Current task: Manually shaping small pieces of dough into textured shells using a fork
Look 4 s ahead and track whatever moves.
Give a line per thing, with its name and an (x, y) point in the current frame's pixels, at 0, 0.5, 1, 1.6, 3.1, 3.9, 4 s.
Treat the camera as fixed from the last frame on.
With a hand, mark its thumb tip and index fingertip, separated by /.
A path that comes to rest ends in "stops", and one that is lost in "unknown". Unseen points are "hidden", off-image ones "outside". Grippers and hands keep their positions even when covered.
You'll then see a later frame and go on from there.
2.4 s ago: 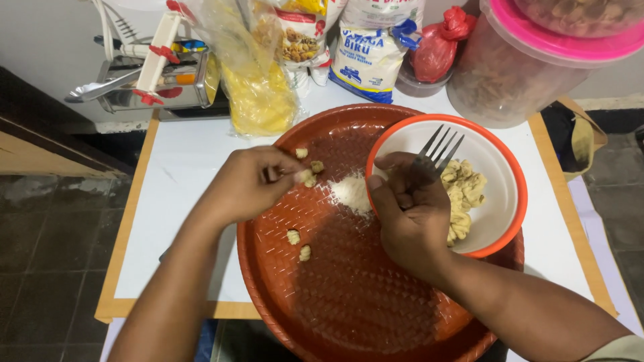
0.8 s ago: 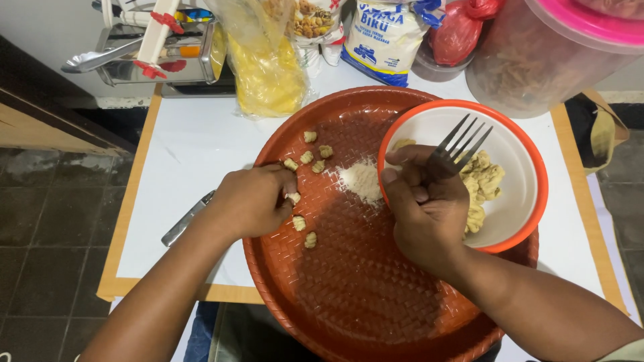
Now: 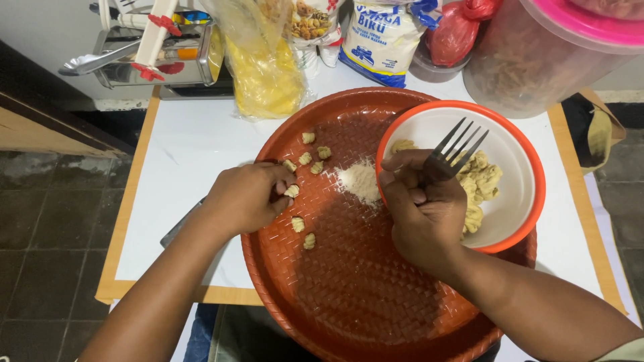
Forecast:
metal fork: (439, 167) (438, 168) (438, 168) (437, 169) (512, 153) (479, 163) (477, 166)
left hand: (283, 202)/(289, 187) (287, 199)/(292, 190) (290, 203)/(297, 192) (283, 199)/(292, 184) (386, 162)/(405, 131) (391, 150)/(397, 155) (390, 149)/(396, 156)
right hand: (384, 172)/(388, 164) (385, 173)/(389, 165) (385, 173)/(388, 168) (383, 173)/(388, 166) (457, 159)/(471, 161) (432, 167)/(440, 167) (432, 168)/(436, 168)

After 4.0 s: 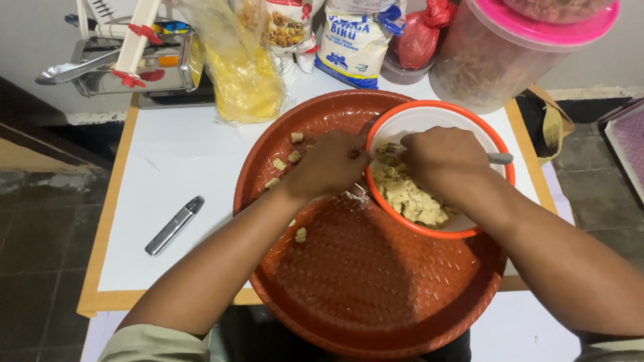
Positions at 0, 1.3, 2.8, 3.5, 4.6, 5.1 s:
metal fork: (446, 153) (443, 139) (424, 140) hidden hidden hidden
small piece of pale dough: hidden (431, 116) (392, 131) (316, 146) (351, 148) (347, 142)
left hand: (366, 141)/(373, 148) (426, 132)/(430, 109) (406, 159)/(415, 106) (315, 127)/(320, 151) (350, 143)/(353, 139) (358, 144)/(357, 140)
right hand: (406, 157)/(410, 158) (445, 141)/(441, 84) (411, 146)/(400, 123) (382, 128)/(365, 135) (381, 168)/(393, 90) (364, 156)/(369, 152)

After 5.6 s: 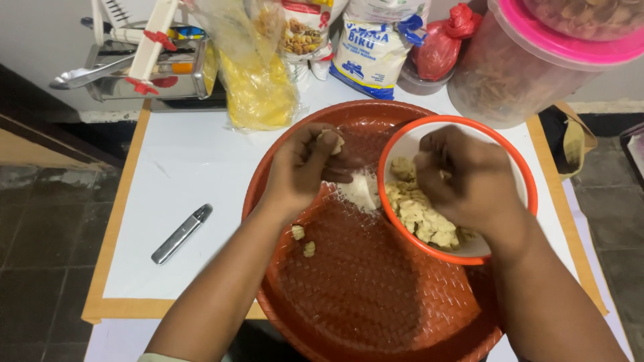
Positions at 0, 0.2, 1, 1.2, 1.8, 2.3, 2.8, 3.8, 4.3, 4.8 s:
metal fork: (443, 161) (441, 152) (416, 180) (408, 188) (408, 188) (412, 192) (420, 178) (436, 154) (404, 118) (372, 139)
small piece of pale dough: (334, 143) (342, 150) (361, 172) (369, 181) (376, 179) (365, 177) (356, 158) (330, 134) (320, 129) (317, 122)
left hand: (332, 134)/(344, 137) (336, 138)/(352, 144) (367, 182)/(360, 163) (376, 190)/(364, 163) (371, 178)/(377, 170) (374, 190)/(367, 171) (359, 164)/(366, 153) (334, 135)/(338, 130) (327, 133)/(320, 123) (316, 125)/(321, 120)
right hand: (417, 163)/(423, 153) (423, 150)/(436, 154) (385, 187)/(386, 155) (383, 189)/(376, 176) (387, 190)/(382, 169) (385, 187)/(371, 174) (408, 167)/(405, 152) (408, 168)/(382, 141) (376, 142)/(373, 147) (353, 171)/(364, 157)

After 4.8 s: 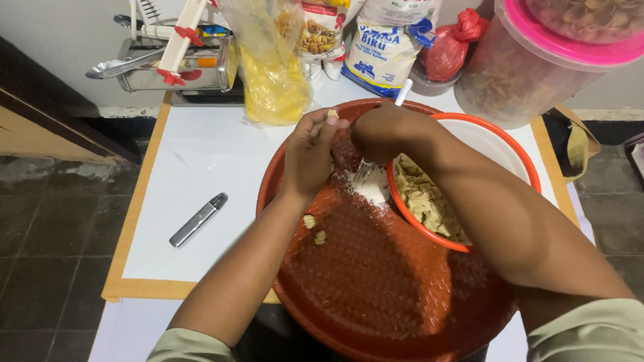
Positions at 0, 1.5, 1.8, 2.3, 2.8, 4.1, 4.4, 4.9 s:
metal fork: (381, 136) (385, 183) (384, 184) (382, 181) (383, 181) (375, 180) stops
small piece of pale dough: (332, 116) (361, 130) (363, 134) (365, 129) stops
left hand: (331, 118)/(335, 114) (359, 133)/(371, 112) (358, 132)/(370, 107) (366, 136)/(371, 109) (360, 127)/(374, 110) (356, 133)/(362, 110) (356, 135)/(356, 98) (363, 138)/(375, 109)
right hand: (363, 166)/(374, 153) (374, 156)/(362, 158) (374, 158)/(359, 158) (372, 158)/(354, 161) (373, 160)/(357, 165) (372, 162)/(355, 166) (373, 162)/(357, 163) (371, 157)/(355, 158)

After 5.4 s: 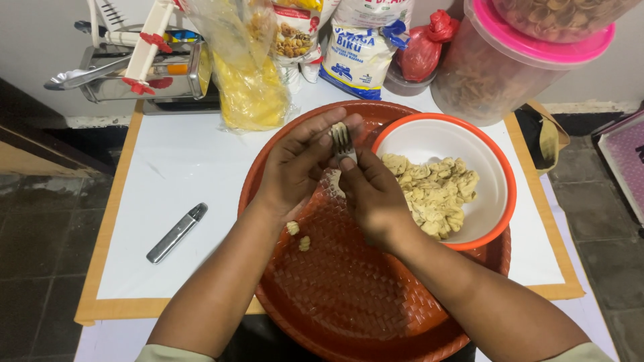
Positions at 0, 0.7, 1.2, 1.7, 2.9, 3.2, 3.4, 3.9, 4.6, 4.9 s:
small piece of pale dough: (339, 132) (336, 136) (331, 135) (327, 143) (346, 158) (346, 161) (341, 155) (347, 155) (348, 161) (349, 165)
left hand: (332, 138)/(343, 111) (331, 136)/(346, 113) (330, 131)/(344, 114) (313, 149)/(348, 108) (349, 133)/(357, 186) (347, 134)/(360, 181) (319, 136)/(350, 181) (334, 142)/(379, 167) (346, 135)/(368, 189) (348, 148)/(369, 188)
right hand: (346, 160)/(330, 162) (344, 161)/(332, 166) (336, 158)/(325, 170) (338, 185)/(325, 188) (347, 189)/(333, 189) (342, 190)/(327, 187) (347, 191)/(332, 191) (349, 188)/(334, 194) (352, 197)/(335, 204) (350, 190)/(329, 192)

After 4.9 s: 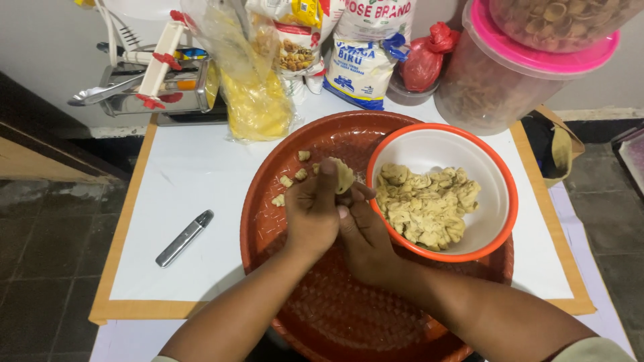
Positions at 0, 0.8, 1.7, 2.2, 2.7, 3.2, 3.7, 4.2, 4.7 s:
metal fork: (345, 199) (349, 198) (352, 210) (356, 198) (349, 200) (345, 205) (344, 203) (352, 198) (360, 193)
small piece of pale dough: (342, 175) (342, 161) (348, 181) (350, 161) (347, 180) (343, 184) (340, 179) (348, 172) (357, 166)
left hand: (340, 159)/(361, 197) (350, 160)/(364, 194) (357, 200)/(364, 210) (357, 166)/(388, 203) (354, 150)/(365, 213) (355, 162)/(365, 214) (346, 157)/(371, 211) (347, 157)/(370, 212) (360, 176)/(390, 198)
right hand: (344, 199)/(324, 200) (344, 204)/(338, 177) (350, 226)/(344, 244) (351, 203)/(333, 206) (344, 201)/(323, 208) (338, 205)/(322, 208) (349, 204)/(328, 204) (344, 211)/(326, 206) (356, 204)/(343, 217)

